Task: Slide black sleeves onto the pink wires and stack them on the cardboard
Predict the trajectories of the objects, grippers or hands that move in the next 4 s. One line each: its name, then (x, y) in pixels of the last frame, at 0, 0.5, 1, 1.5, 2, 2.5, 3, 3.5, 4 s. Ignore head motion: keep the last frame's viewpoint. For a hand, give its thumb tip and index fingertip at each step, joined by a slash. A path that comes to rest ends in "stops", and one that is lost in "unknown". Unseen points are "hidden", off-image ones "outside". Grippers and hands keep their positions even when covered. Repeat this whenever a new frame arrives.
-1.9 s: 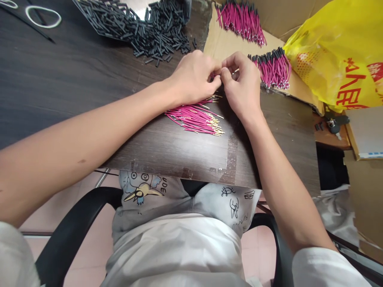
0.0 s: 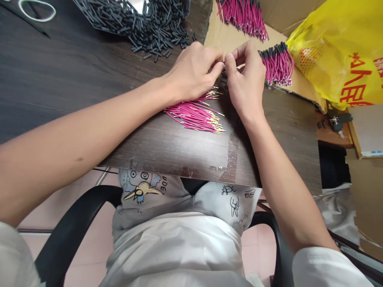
left hand: (218, 72)/(228, 80) (219, 73)/(226, 81) (223, 68)/(219, 85) (225, 69)/(217, 86) (222, 70)/(219, 82) (220, 69)/(217, 80) (219, 70)/(216, 81) (219, 70)/(216, 77) (219, 71)/(216, 76)
right hand: (231, 58)/(234, 65) (231, 59)/(233, 67) (230, 62)/(229, 71) (229, 63)/(229, 72) stops

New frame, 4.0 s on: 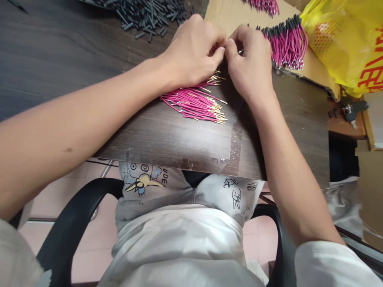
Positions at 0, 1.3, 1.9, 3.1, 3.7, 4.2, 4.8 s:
pink wire with gold pin: hidden hidden hidden hidden (235, 46) (235, 46) (223, 31)
left hand: (220, 51)/(218, 59) (219, 52)/(217, 58) (222, 51)/(218, 63) (222, 43)/(221, 47) (225, 36)/(224, 45) (220, 39)/(222, 49) (218, 37)/(216, 51)
right hand: (232, 44)/(230, 54) (233, 45)/(230, 53) (231, 43)/(224, 49) (234, 29)/(240, 45) (234, 29)/(231, 47) (230, 32)/(224, 41) (234, 24)/(233, 22)

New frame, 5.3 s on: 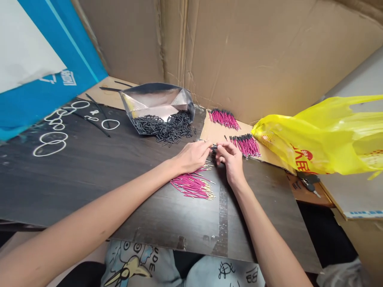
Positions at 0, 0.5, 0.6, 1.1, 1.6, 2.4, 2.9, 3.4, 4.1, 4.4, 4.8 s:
short black sleeve: (215, 147) (216, 146) (216, 145) (216, 136) (215, 137) (216, 141) (213, 134) (215, 138) hidden hidden hidden
left hand: (210, 150)/(211, 153) (211, 148)/(212, 149) (211, 147)/(213, 148) (215, 143)/(213, 144) (216, 143)/(214, 145) (216, 147)/(216, 147) (215, 142)/(213, 142) (217, 145)/(215, 143) (210, 133)/(215, 143) (209, 136)/(213, 145) (207, 135)/(211, 141)
right hand: (218, 146)/(219, 145) (221, 146)/(220, 145) (222, 146)/(221, 144) (210, 148)/(209, 147) (209, 148)/(206, 151) (220, 146)/(219, 143) (207, 150)/(206, 151) (213, 148)/(211, 150) (213, 149)/(211, 151) stops

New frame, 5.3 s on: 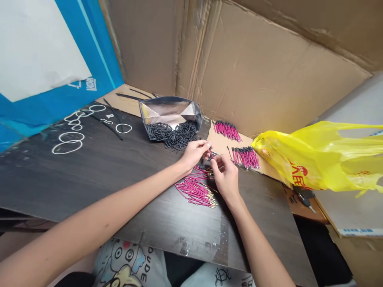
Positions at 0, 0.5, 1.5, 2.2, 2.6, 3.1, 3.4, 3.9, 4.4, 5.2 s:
pink wire with gold pin: (211, 154) (232, 147) (235, 155) stops
pink wire with gold pin: hidden hidden hidden (204, 169) (207, 166) (217, 169) stops
left hand: (211, 144)/(213, 150) (204, 138)/(208, 141) (203, 148)/(206, 150) (211, 175)/(208, 168) (212, 169)/(210, 171) (214, 164)/(213, 164) (217, 169)/(218, 169) (216, 168)/(217, 164) stops
right hand: (214, 161)/(213, 164) (231, 150)/(233, 151) (220, 170)/(217, 168) (217, 172)/(214, 170) (220, 171)/(216, 172) (241, 173)/(231, 181) (223, 170)/(220, 169) (225, 172)/(222, 169) stops

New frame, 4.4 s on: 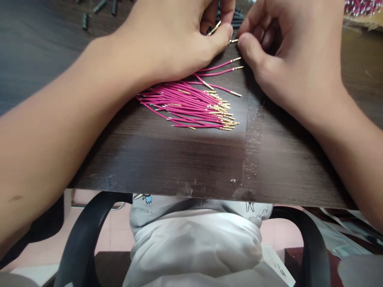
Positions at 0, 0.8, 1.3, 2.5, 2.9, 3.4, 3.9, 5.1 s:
pink wire with gold pin: (232, 41) (233, 41) (232, 41) (228, 34) (221, 27) (217, 44) (233, 27) (235, 25)
left hand: (225, 32)/(228, 28) (225, 32)/(227, 25) (224, 33)/(224, 34) (221, 37)/(218, 42) (219, 18)/(210, 38) (219, 31)/(222, 36) (224, 23)/(224, 34) (230, 25)/(232, 29)
right hand: (252, 43)/(240, 40) (254, 43)/(240, 40) (254, 43)/(240, 36) (242, 35)/(243, 38) (237, 36)/(238, 51) (229, 39)/(231, 46) (237, 29)/(236, 46) (246, 13)/(245, 29)

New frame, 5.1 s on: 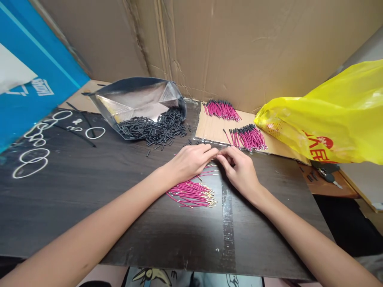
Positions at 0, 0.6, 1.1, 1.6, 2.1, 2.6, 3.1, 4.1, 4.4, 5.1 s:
right hand: (219, 156)/(219, 160) (220, 156)/(219, 158) (220, 156)/(219, 159) (224, 155)/(218, 154) stops

